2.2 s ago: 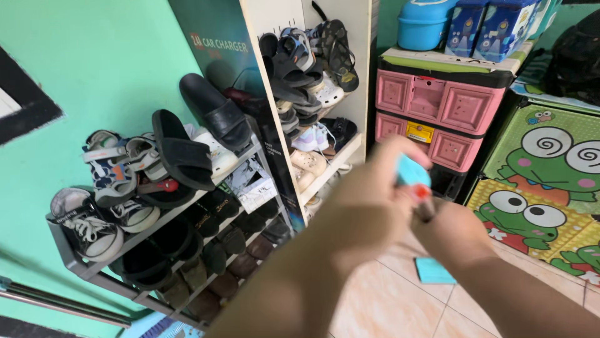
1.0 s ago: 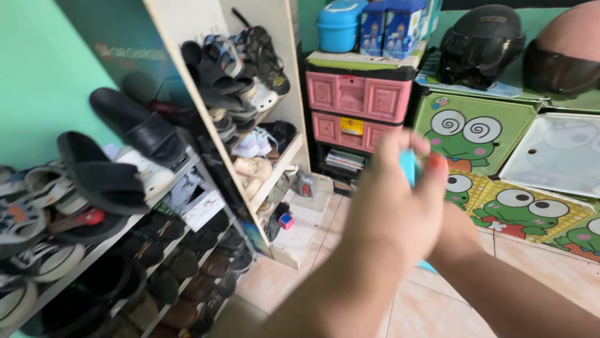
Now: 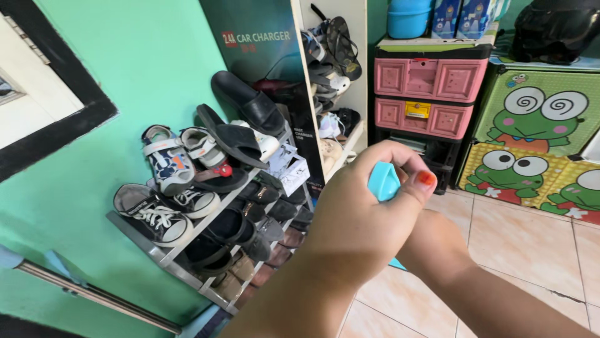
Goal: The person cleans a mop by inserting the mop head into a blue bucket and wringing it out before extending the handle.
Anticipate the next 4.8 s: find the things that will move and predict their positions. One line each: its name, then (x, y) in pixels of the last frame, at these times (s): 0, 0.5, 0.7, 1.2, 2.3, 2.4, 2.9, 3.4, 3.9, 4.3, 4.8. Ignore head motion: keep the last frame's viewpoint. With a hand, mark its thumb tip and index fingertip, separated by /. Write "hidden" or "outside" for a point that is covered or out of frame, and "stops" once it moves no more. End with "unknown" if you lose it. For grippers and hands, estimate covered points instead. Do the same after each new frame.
turquoise flat mop with metal pole: (384, 184) (413, 255) (409, 227) (481, 268) (466, 271) (471, 271) (541, 270) outside outside outside outside
left hand: (432, 177)/(419, 170) (430, 273)/(439, 251) (409, 198)/(423, 187) (484, 292)/(500, 274) (465, 252)/(480, 259) (488, 274)/(502, 273) (567, 214)/(584, 211) outside outside outside outside
right hand: (386, 229)/(390, 226) (404, 259)/(401, 245) (406, 240)/(422, 244) (450, 263)/(457, 262) (450, 275)/(459, 272) (457, 282)/(461, 277) (513, 279)/(531, 280) outside outside outside unknown

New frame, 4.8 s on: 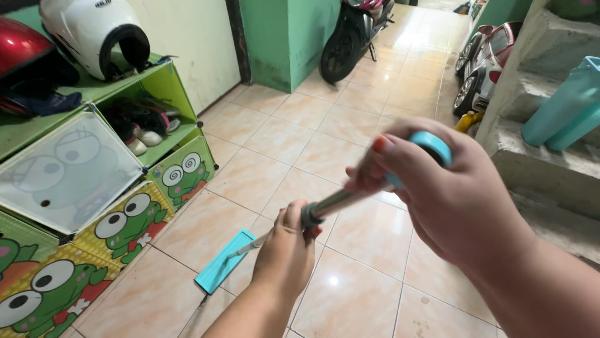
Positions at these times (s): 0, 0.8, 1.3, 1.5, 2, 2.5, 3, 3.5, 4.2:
turquoise flat mop with metal pole: (314, 213) (433, 202) (380, 205) (402, 210) (569, 185) (431, 158) (478, 102) (444, 105) (439, 109)
left hand: (312, 230)/(307, 207) (405, 220)/(423, 205) (356, 217)/(361, 209) (377, 229)/(378, 212) (505, 202)/(516, 203) (410, 180)/(397, 159) (449, 130)/(452, 136) (436, 132)/(424, 115) (425, 144)/(418, 124)
right hand: (384, 145)/(372, 159) outside (478, 181)/(458, 192) (506, 190)/(486, 202) outside (510, 132)/(494, 148) (585, 42)/(569, 57) (516, 62)/(503, 76) (484, 85)/(472, 98)

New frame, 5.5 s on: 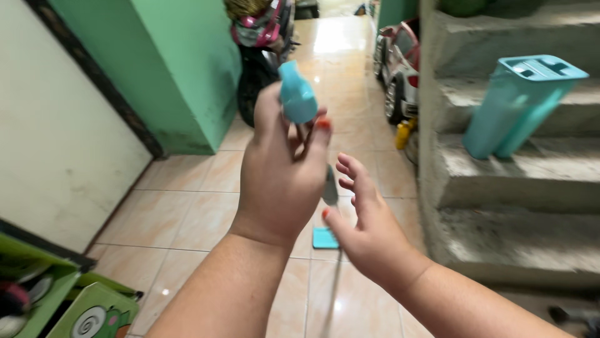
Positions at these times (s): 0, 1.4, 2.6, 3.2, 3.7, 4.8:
turquoise flat mop with metal pole: (329, 183) (339, 136) (376, 137) (342, 119) (394, 219) outside
left hand: (330, 117)/(302, 82) (328, 67)/(339, 69) (394, 110)/(393, 107) (367, 89)/(369, 66) (413, 201)/(415, 183) outside
right hand: (324, 207)/(337, 154) (326, 165)/(325, 160) (358, 160)/(351, 151) (358, 153)/(358, 151) (380, 224)/(378, 216) (398, 311)/(401, 299)

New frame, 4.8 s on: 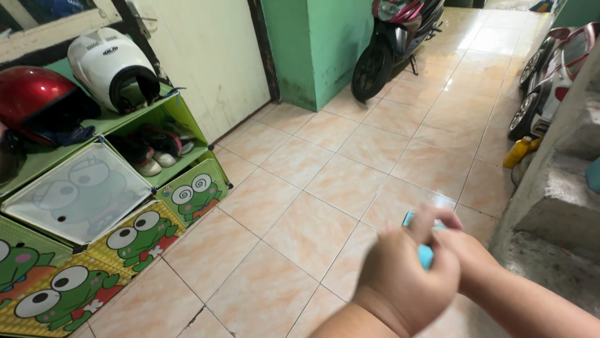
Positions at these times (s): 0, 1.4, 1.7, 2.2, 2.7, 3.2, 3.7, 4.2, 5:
turquoise flat mop with metal pole: (425, 253) (409, 214) (407, 234) (339, 304) hidden hidden outside hidden hidden
left hand: (439, 246)/(452, 225) (457, 205)/(463, 198) (447, 235)/(448, 214) outside/(354, 332) unknown
right hand: (411, 245)/(418, 244) (392, 231)/(384, 212) (395, 241)/(378, 227) (324, 280)/(310, 280) outside outside outside outside outside

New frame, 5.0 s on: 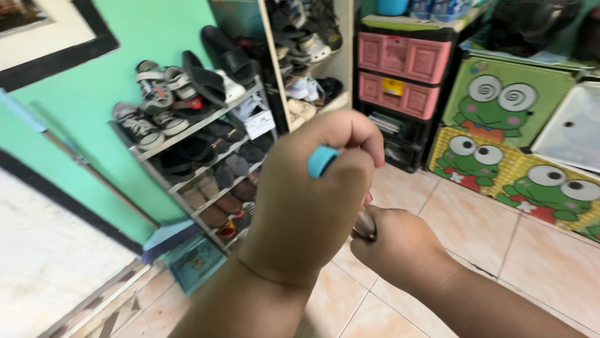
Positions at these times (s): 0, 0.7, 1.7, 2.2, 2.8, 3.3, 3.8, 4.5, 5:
turquoise flat mop with metal pole: (364, 225) (352, 258) (209, 212) (127, 160) (247, 144) (282, 116) (311, 95) (323, 74) (332, 109)
left hand: (355, 163)/(374, 168) (353, 261)/(363, 256) (158, 195)/(170, 186) (52, 117)/(57, 115) (214, 116)/(216, 114) (262, 81)/(267, 73) (286, 65)/(289, 62) (304, 25)/(308, 22) (324, 71)/(330, 70)
right hand: (358, 241)/(372, 238) (353, 255)/(357, 250) (233, 217)/(238, 212) (165, 180)/(174, 171) (272, 162)/(279, 162) (301, 135)/(302, 134) (321, 119)/(327, 122) (327, 101)/(339, 104) (346, 130)/(346, 129)

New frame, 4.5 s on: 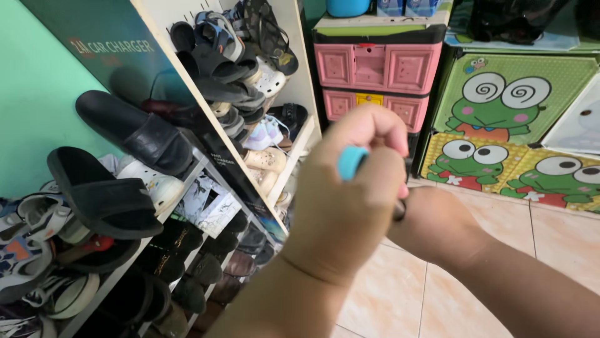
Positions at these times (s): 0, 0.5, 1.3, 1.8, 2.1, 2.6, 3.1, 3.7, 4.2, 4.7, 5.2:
turquoise flat mop with metal pole: (397, 208) (403, 242) (445, 282) outside outside outside outside outside outside outside outside
left hand: (385, 159)/(400, 154) (425, 230)/(442, 228) (470, 304)/(488, 275) outside unknown
right hand: (381, 219)/(395, 213) (406, 242)/(400, 233) (433, 263)/(429, 250) outside outside outside outside outside unknown

